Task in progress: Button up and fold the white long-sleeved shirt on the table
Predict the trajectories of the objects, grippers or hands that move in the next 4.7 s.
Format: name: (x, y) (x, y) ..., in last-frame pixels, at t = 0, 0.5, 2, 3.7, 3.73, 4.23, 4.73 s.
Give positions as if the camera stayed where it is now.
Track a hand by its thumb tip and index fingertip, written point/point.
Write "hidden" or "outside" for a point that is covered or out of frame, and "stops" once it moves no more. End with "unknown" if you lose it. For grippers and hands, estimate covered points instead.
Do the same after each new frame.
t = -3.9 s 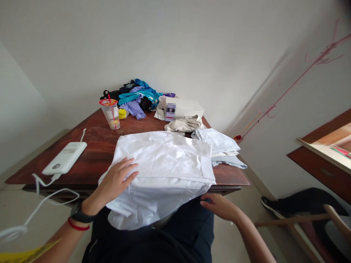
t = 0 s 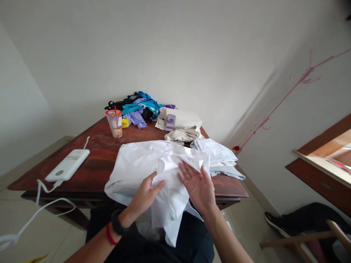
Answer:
white long-sleeved shirt: (159, 179) (158, 181) (165, 180) (168, 162) (168, 162) (163, 168) (163, 169)
left hand: (167, 179)/(167, 173) (179, 181)/(183, 181) (194, 252)/(206, 231) (124, 137)/(124, 139) (126, 137)/(126, 139) (132, 164)/(145, 158) unknown
right hand: (201, 164)/(188, 161) (186, 179)/(178, 165) (208, 127)/(212, 134) (224, 131)/(227, 135) (222, 132)/(226, 135) (210, 142)/(212, 141) (208, 141)/(207, 143)

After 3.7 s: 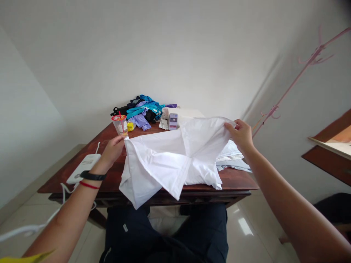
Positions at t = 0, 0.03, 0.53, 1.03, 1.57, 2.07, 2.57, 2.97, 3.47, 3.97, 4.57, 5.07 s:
white long-sleeved shirt: (173, 159) (173, 159) (169, 166) (169, 166) (168, 161) (170, 168) (173, 177) (168, 175) stops
left hand: (129, 139)/(130, 141) (131, 140)/(132, 141) (139, 164)/(151, 158) unknown
right hand: (225, 125)/(229, 128) (224, 126)/(228, 128) (213, 136)/(215, 135) (211, 136)/(210, 138) (232, 132)/(230, 134) unknown

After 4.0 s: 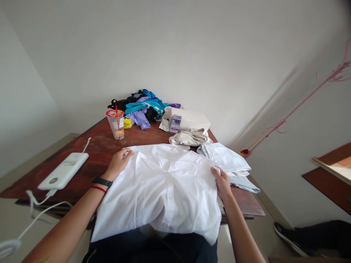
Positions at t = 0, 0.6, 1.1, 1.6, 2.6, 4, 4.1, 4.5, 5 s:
white long-sleeved shirt: (163, 190) (164, 190) (164, 190) (163, 190) (150, 194) (157, 186) (157, 186) (151, 190) (153, 190)
left hand: (133, 152)/(133, 155) (134, 154)/(133, 157) (134, 154)/(133, 156) (134, 146)/(132, 146) (117, 154)/(121, 151) (168, 142)/(163, 141) (168, 141)/(163, 139) (170, 146)/(165, 148) (160, 158)/(164, 152)
right hand: (212, 169)/(211, 169) (211, 169)/(211, 169) (212, 169)/(211, 169) (209, 164)/(207, 165) (186, 163)/(189, 164) (210, 161)/(213, 163) (210, 158)/(213, 160) (199, 151)/(200, 153) (206, 153)/(207, 155)

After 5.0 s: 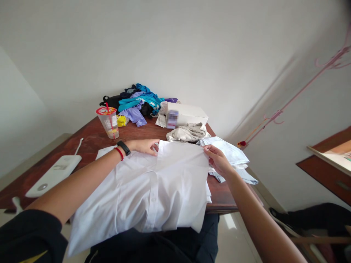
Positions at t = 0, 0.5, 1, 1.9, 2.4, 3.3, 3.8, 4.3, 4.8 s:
left hand: (157, 156)/(161, 149) (161, 148)/(162, 149) (161, 148)/(165, 145) (184, 159)/(182, 158) (171, 154)/(166, 157) (167, 144)/(161, 148) (164, 141)/(162, 140) (117, 163)/(122, 147) (142, 146)/(137, 148)
right hand: (205, 148)/(205, 151) (199, 153)/(196, 155) (185, 157)/(185, 155) (193, 161)/(187, 153) (197, 158)/(194, 159) (197, 156)/(199, 153) (198, 155)/(199, 148) (204, 191)/(208, 199) (195, 219)/(207, 228)

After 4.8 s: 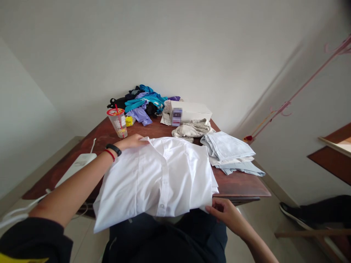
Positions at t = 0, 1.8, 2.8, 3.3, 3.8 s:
left hand: (150, 142)/(145, 145) (105, 208)/(96, 210) unknown
right hand: (203, 207)/(215, 215) (217, 197)/(214, 201) (219, 200)/(221, 208) (216, 202)/(214, 203) (217, 206)/(221, 205)

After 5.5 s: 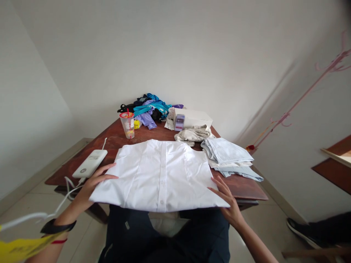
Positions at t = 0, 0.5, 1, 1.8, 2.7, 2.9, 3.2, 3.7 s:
white long-sleeved shirt: (162, 177) (172, 161) (178, 178) (169, 172) stops
left hand: (113, 184)/(115, 180) (107, 135)/(104, 147) (112, 140)/(107, 152) (140, 145)/(137, 148) stops
right hand: (214, 197)/(207, 188) (253, 154)/(246, 155) unknown

